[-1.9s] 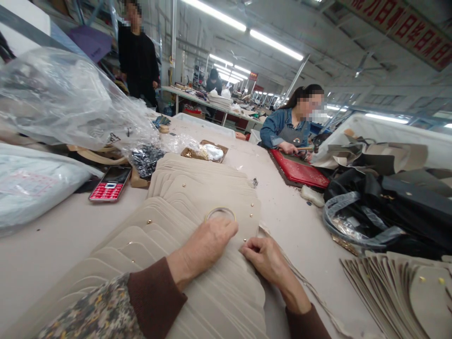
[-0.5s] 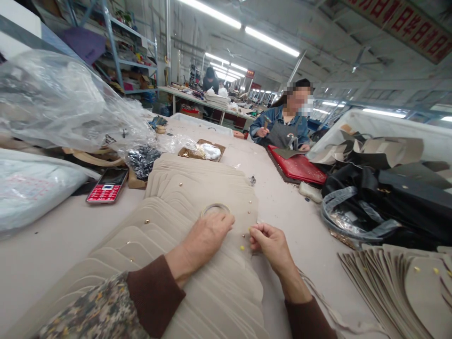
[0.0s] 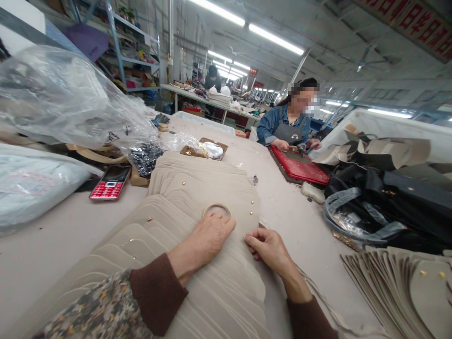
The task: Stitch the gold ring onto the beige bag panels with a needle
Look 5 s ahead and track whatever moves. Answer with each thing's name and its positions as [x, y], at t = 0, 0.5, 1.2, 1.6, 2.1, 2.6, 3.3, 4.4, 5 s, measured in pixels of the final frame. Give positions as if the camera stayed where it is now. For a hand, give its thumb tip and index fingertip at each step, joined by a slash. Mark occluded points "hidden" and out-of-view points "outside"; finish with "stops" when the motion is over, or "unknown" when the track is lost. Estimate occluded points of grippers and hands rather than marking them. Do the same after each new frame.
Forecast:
thin yellow tape roll: [217, 216] [216, 216] [227, 214] [225, 221] [226, 221] [218, 215] [217, 215] [215, 215] [225, 199]
left hand: [227, 230]/[229, 235] [225, 231]/[228, 235] [231, 230]/[234, 232] [235, 232]/[244, 216] [236, 233]/[236, 234] [231, 227]/[231, 232] [228, 231]/[228, 235] [226, 232]/[228, 235] [222, 215]/[229, 216]
right hand: [246, 238]/[248, 243] [249, 237]/[249, 236] [246, 241]/[247, 250] [248, 232]/[245, 227] [247, 235]/[241, 238] [256, 221]/[256, 225] [250, 231]/[248, 238] [249, 229]/[251, 236] [250, 226]/[255, 231]

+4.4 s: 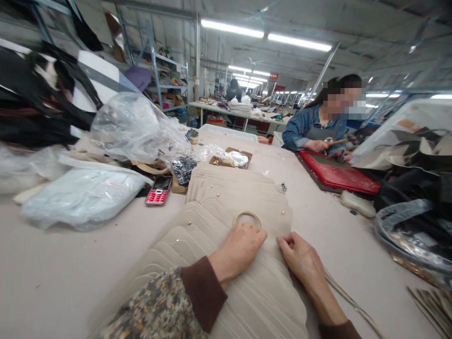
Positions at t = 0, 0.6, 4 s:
thin yellow tape roll: [247, 223] [253, 206] [60, 260]
left hand: [258, 241]/[260, 245] [256, 223]/[263, 225] unknown
right hand: [281, 240]/[283, 248] [282, 237]/[288, 243] outside

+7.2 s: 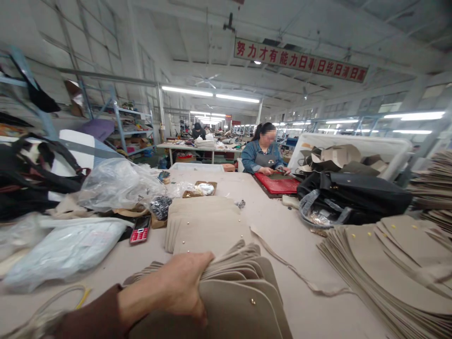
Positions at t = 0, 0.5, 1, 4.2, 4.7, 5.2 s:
thin yellow tape roll: [62, 303] [62, 303] [62, 303] [62, 303] [57, 315] [125, 323]
stack of beige studded bag panels: [215, 292] [200, 270] [189, 252] [188, 296] [179, 323] [179, 323]
left hand: [204, 314]/[212, 267] [208, 303]/[221, 269] [188, 258]/[205, 236] [151, 327]/[125, 285] [61, 333]/[69, 318] outside

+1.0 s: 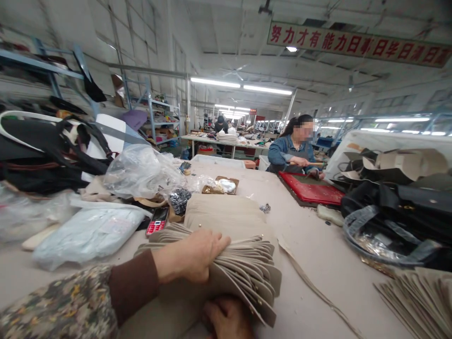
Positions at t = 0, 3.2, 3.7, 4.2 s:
thin yellow tape roll: [74, 295] [74, 295] [75, 299] outside
stack of beige studded bag panels: [208, 273] outside outside outside
left hand: [205, 273]/[226, 246] outside/[135, 289] [69, 330]/[79, 312] outside
right hand: [205, 291]/[200, 306] [254, 326]/[282, 282] unknown

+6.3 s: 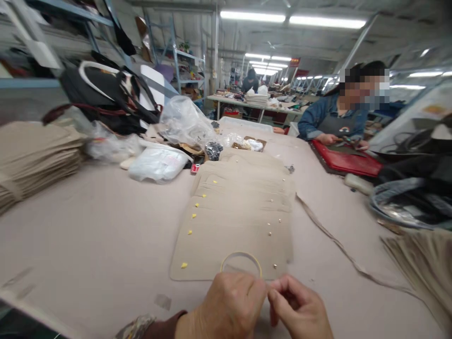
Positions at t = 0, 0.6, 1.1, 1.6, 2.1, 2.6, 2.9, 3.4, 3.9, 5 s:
thin yellow tape roll: [241, 268] [247, 252] [245, 251] [244, 252] [242, 249] [248, 259] [249, 258] [254, 245] [248, 240] [247, 240]
left hand: [265, 303]/[263, 314] [259, 279]/[259, 281] [258, 278]/[259, 282] [256, 279]/[258, 282] [253, 270]/[255, 279] [258, 278]/[268, 258] [258, 282]/[267, 269] [264, 264]/[268, 277] [260, 264]/[260, 267] [259, 263]/[258, 267]
right hand: [266, 287]/[269, 305] [278, 263]/[279, 274] [278, 264]/[282, 260] [278, 265]/[276, 271] [277, 274]/[283, 288] [280, 283]/[274, 273] [272, 283]/[263, 285] [272, 256]/[274, 268] [274, 246]/[271, 250] [272, 242]/[270, 247]

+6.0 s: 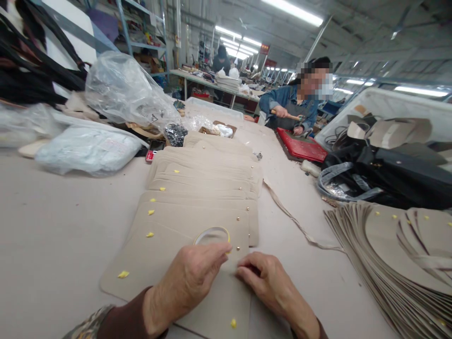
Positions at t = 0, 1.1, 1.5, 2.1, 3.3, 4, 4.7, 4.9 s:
thin yellow tape roll: [213, 240] [214, 247] [206, 239] [206, 239] [209, 247] [212, 240] [211, 227] [211, 227]
left hand: [224, 257]/[232, 251] [224, 267]/[229, 275] [220, 260]/[219, 264] [218, 260]/[219, 265] [222, 262]/[232, 239] [224, 258]/[226, 272] [224, 248]/[223, 250] [224, 248]/[223, 250]
right hand: [242, 266]/[240, 272] [240, 247]/[242, 255] [238, 250]/[238, 256] [243, 254]/[242, 260] [248, 254]/[244, 249] [236, 252]/[236, 260] [240, 227]/[239, 227] [243, 230]/[243, 231]

